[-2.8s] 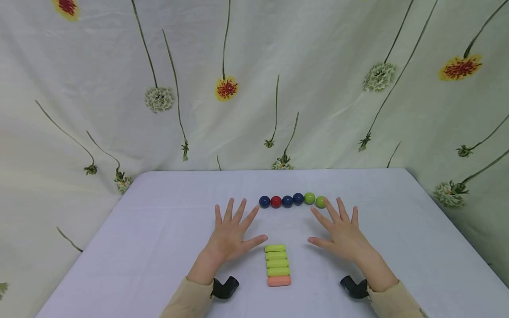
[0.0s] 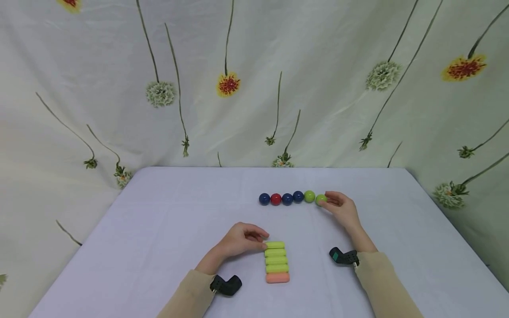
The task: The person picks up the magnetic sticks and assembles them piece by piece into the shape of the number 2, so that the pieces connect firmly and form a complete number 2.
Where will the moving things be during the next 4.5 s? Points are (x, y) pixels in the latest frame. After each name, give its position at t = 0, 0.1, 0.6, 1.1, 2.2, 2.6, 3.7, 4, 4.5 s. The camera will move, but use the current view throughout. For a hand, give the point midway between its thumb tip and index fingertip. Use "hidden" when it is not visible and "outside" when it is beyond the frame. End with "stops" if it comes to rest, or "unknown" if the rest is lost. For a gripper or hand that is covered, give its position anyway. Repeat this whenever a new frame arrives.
green ball: (321, 200) (321, 200) (321, 200) (321, 200) (319, 204) (314, 210) (309, 217) stops
yellow-green magnetic stick: (275, 246) (275, 246) (275, 244) (275, 241) (286, 218) (292, 216) stops
left hand: (257, 241) (258, 241) (259, 241) (260, 241) (271, 217) (276, 215) stops
right hand: (312, 197) (312, 197) (312, 197) (312, 198) (308, 202) (303, 208) (297, 214) stops

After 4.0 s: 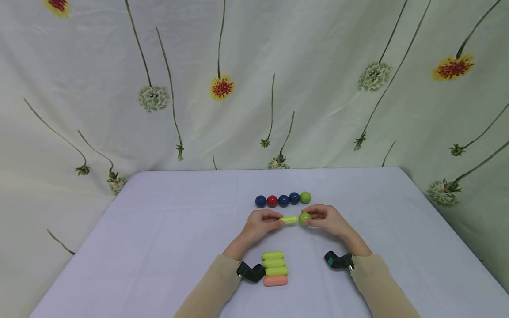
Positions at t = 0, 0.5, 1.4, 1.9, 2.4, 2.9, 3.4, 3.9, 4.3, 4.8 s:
left hand: (273, 220) (273, 220) (267, 212) (252, 201) (249, 199) (252, 197) (252, 199) (252, 200) stops

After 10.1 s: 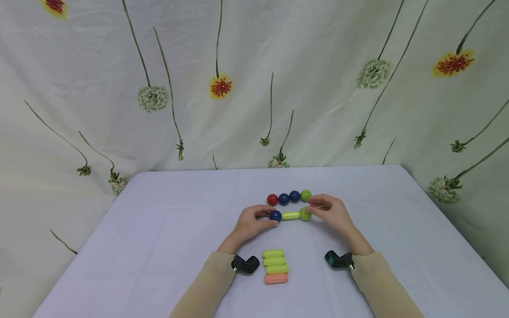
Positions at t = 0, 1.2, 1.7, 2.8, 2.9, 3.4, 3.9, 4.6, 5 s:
yellow-green magnetic stick: (274, 254) (274, 254) (274, 254) (273, 253) (273, 254) (274, 251) (275, 250) (280, 239) (286, 236)
right hand: (297, 204) (270, 231) (267, 243) (266, 247) (266, 248) (267, 246) (268, 248) (272, 237) (278, 235)

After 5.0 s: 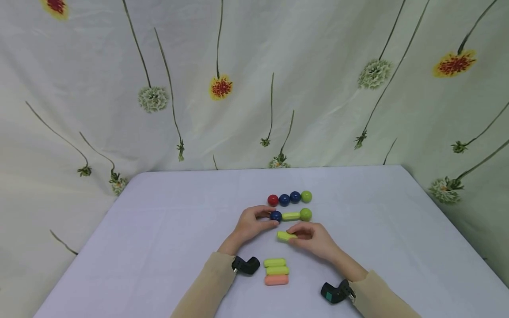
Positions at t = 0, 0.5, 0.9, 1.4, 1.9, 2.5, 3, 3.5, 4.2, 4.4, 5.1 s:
yellow-green magnetic stick: (286, 237) (298, 229) (307, 224) (310, 223) (311, 223) (313, 223) (313, 224) (313, 224) (310, 227) stops
right hand: (278, 236) (291, 231) (299, 227) (303, 225) (304, 224) (304, 224) (304, 224) (304, 223) stops

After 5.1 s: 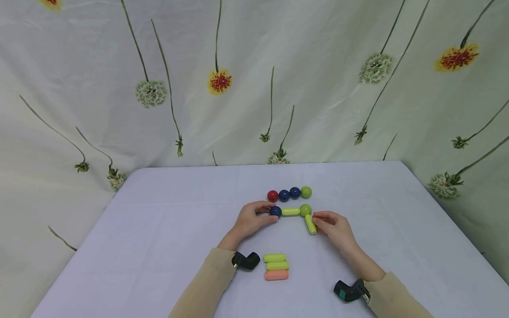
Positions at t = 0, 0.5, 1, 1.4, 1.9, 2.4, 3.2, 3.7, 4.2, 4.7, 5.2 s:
green ball: (306, 192) (306, 192) (306, 192) (306, 192) (306, 192) (306, 192) (310, 195) (317, 203) (320, 214) (321, 224) (322, 229)
right hand: (303, 216) (308, 209) (309, 200) (305, 193) (300, 190) (296, 190) (299, 194) (306, 201) (310, 211) (311, 222) (311, 229)

